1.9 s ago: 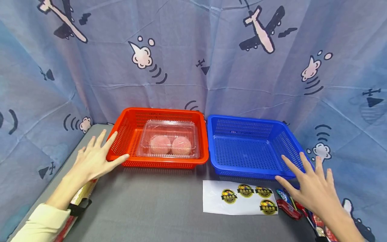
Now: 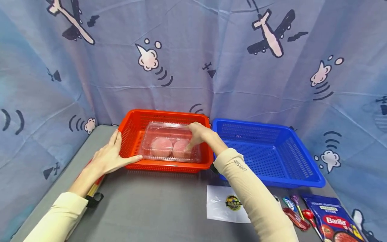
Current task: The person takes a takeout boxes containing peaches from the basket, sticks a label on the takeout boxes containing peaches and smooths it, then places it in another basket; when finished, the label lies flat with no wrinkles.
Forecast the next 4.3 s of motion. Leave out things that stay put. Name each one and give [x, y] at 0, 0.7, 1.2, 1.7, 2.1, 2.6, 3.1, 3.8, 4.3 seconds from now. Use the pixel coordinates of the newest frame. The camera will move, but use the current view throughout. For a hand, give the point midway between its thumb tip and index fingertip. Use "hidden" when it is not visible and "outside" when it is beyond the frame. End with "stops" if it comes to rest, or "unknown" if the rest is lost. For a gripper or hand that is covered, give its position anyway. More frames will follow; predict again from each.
clear plastic box of peaches: [171, 142] [167, 141] [167, 141] [164, 138] [161, 137] [162, 136] [171, 134] [181, 179] [176, 207]
right hand: [190, 139] [194, 133] [197, 134] [192, 136] [187, 132] [192, 129] [208, 129] [226, 172] [219, 198]

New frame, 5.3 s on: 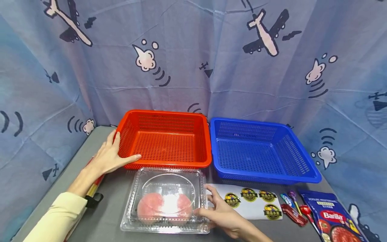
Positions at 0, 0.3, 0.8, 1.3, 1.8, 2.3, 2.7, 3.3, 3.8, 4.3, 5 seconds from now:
round black and yellow label: [232, 200] [232, 200] [232, 200] [232, 200] [232, 199] [232, 199] [233, 199] [233, 200] [233, 201] [232, 201] [225, 189]
left hand: [136, 142] [139, 142] [140, 153] [155, 184] [162, 192] stops
right hand: [205, 196] [206, 195] [227, 184] [233, 195] [233, 200] [234, 200] [234, 202] [234, 203] [235, 204] [234, 202] [226, 190]

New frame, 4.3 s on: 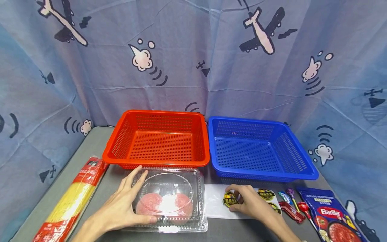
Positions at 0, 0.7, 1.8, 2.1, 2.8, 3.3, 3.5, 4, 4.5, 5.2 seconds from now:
round black and yellow label: [230, 200] [223, 188] [182, 177] [170, 182] [158, 189] stops
right hand: [232, 201] [224, 189] [183, 179] [170, 185] [160, 190] [161, 193] [162, 192] [162, 187] [158, 190] [159, 194]

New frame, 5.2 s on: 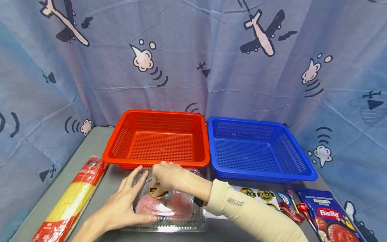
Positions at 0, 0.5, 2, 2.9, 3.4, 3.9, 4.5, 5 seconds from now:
left hand: [160, 192] [160, 192] [160, 191] [160, 192] [161, 192] [161, 192] [158, 188] [142, 185]
right hand: [159, 194] [166, 191] [163, 192] [166, 198] [205, 173] [278, 155] [305, 161] [304, 161]

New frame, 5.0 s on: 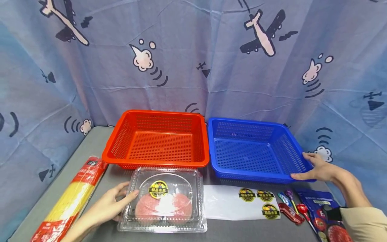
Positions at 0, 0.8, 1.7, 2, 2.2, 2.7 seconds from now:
clear plastic box of peaches: [164, 200] [186, 201] [249, 138] [255, 143] [254, 147] [251, 149]
round black and yellow label: [158, 190] [177, 190] [242, 130] [252, 136] [252, 140] [250, 142]
left hand: [141, 186] [159, 186] [226, 131] [237, 134] [239, 138] [239, 138]

